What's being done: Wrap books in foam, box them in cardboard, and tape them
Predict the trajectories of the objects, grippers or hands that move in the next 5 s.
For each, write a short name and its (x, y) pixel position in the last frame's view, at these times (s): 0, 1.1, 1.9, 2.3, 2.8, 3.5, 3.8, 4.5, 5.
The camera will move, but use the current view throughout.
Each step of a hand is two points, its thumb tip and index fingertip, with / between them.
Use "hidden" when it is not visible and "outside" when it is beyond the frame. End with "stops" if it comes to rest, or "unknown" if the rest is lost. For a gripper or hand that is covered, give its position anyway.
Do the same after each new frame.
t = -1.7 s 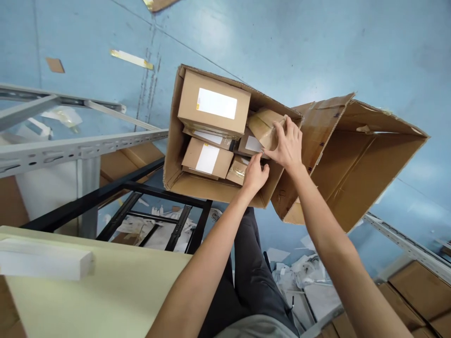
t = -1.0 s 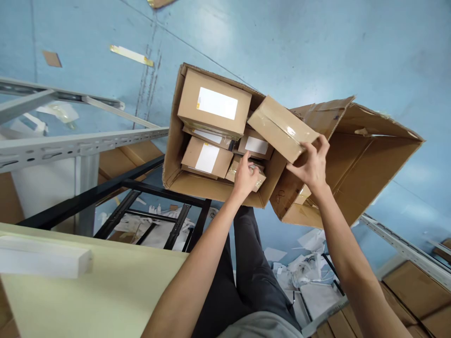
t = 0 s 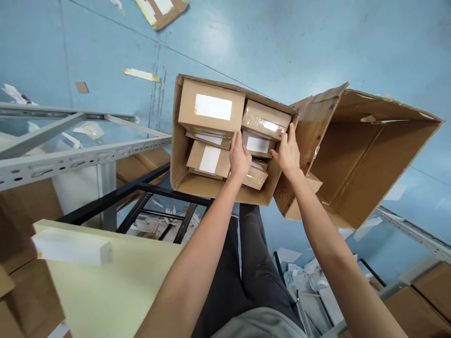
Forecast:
right hand: (269, 147)/(279, 132) outside outside outside outside outside outside outside outside

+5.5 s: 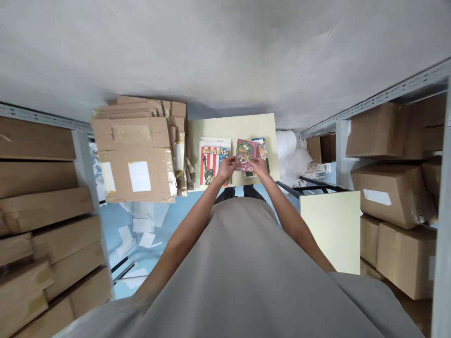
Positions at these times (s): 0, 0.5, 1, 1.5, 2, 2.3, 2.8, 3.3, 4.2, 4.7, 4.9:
pink illustrated book: (246, 155) (205, 166) (212, 170) stops
green and yellow book: hidden (254, 157) (260, 155) (184, 164) (178, 172) (177, 172) (198, 174) (292, 216) (379, 280) (395, 283) (390, 282)
left hand: (240, 160)/(239, 160) (222, 163)/(220, 156) (249, 165)/(243, 153) (171, 177)/(173, 172) (137, 182)/(140, 178) (141, 180)/(144, 179) (180, 177)/(187, 173) (286, 217)/(279, 212) (383, 282)/(364, 263) (381, 293)/(377, 278) (385, 277)/(379, 257)
right hand: (247, 160)/(246, 159) (253, 161)/(262, 154) (267, 161)/(269, 159) (201, 164)/(206, 155) (180, 169)/(188, 168) (179, 169)/(187, 168) (204, 177)/(210, 174) (301, 233)/(303, 225) (387, 294)/(370, 273) (397, 293)/(379, 275) (404, 301)/(383, 280)

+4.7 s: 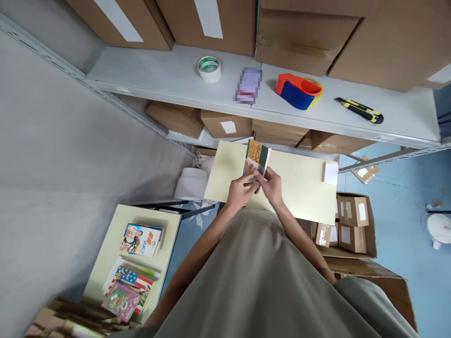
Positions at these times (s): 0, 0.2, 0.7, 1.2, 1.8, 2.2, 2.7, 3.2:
green and yellow book: (256, 162) (257, 166) (247, 169) (252, 171) (238, 179) (238, 181) (239, 180) (242, 180)
left hand: (260, 181)/(258, 173) (245, 173)/(241, 164) (239, 173)/(240, 175) (242, 182)/(237, 172) (235, 184)/(236, 182) (229, 186)/(222, 175) (228, 185)/(229, 182) (224, 177)/(228, 176)
right hand: (255, 171)/(254, 171) (263, 167)/(260, 168) (263, 168)/(263, 161) (254, 172)/(255, 173) (246, 182)/(249, 169) (242, 181)/(241, 175) (247, 179)/(246, 176) (254, 179)/(251, 176)

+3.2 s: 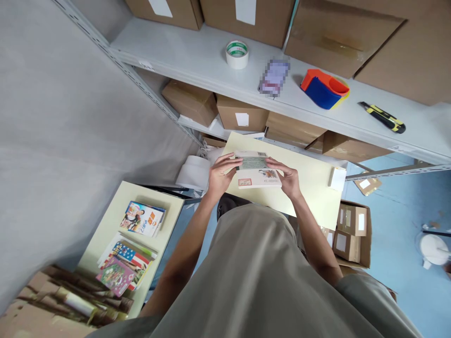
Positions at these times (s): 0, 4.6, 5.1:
green and yellow book: (256, 170) (243, 150) (243, 150)
long white foam sheet: hidden (188, 158) (162, 142)
right hand: (271, 170)/(266, 167) (195, 153)/(197, 153) (156, 120)/(163, 122)

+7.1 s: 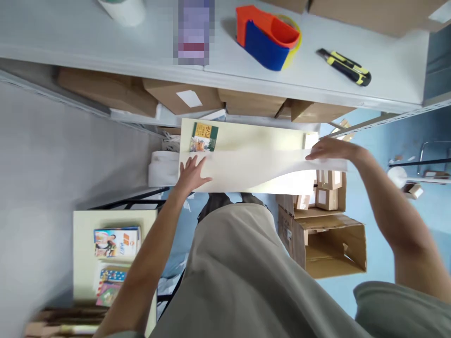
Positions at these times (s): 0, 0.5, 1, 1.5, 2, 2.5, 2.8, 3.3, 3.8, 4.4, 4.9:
long white foam sheet: (257, 169) (256, 172) (245, 173) (221, 172) (206, 179) (205, 180) (208, 178) (209, 178) (213, 174) (240, 173) (249, 173)
crumpled tape scrap: hidden hidden hidden (153, 167) (165, 168) (168, 165) (164, 153) hidden hidden hidden hidden
left hand: (214, 178)/(206, 158) (221, 183)/(216, 170) (215, 182)/(217, 174) (163, 177)/(163, 174) (171, 169)/(163, 169) (168, 165)/(168, 165) (164, 150)/(165, 153) (155, 132)/(155, 131) (176, 153)/(178, 153) (192, 167)/(194, 162) (222, 179)/(216, 167)
right hand: (306, 159)/(317, 161) (298, 168)/(301, 161) (226, 179)/(226, 174) (198, 173)/(207, 183) (199, 175)/(208, 188) (199, 175)/(207, 188) (199, 175)/(208, 189) (200, 175)/(208, 190) (200, 175)/(208, 188) (200, 172)/(203, 183) (271, 180)/(283, 169)

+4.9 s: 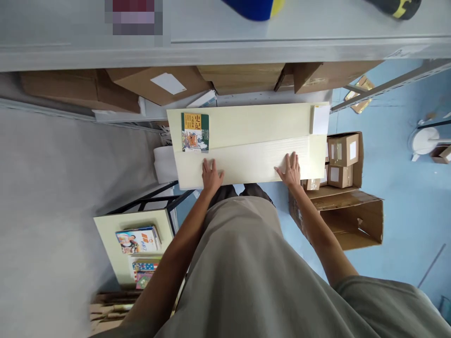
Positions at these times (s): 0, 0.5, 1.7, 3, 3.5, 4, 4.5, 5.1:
green and yellow book: (195, 132) (195, 132) (193, 127) (274, 160) stops
long white foam sheet: (250, 161) (250, 163) (241, 165) (239, 163) (240, 163) (230, 162) (227, 162) (225, 161)
left hand: (222, 172)/(214, 160) (228, 173)/(223, 162) (187, 129)/(184, 131) (267, 166)/(263, 166) (266, 165)/(262, 164) (266, 165)/(262, 163) (266, 167)/(261, 163) (286, 175)/(282, 166)
right hand: (275, 166)/(288, 153) (280, 170)/(291, 157) (212, 171)/(206, 158) (302, 157)/(303, 156) (300, 156)/(300, 160) (272, 159)/(270, 156) (280, 153)/(284, 153) (282, 153)/(284, 157)

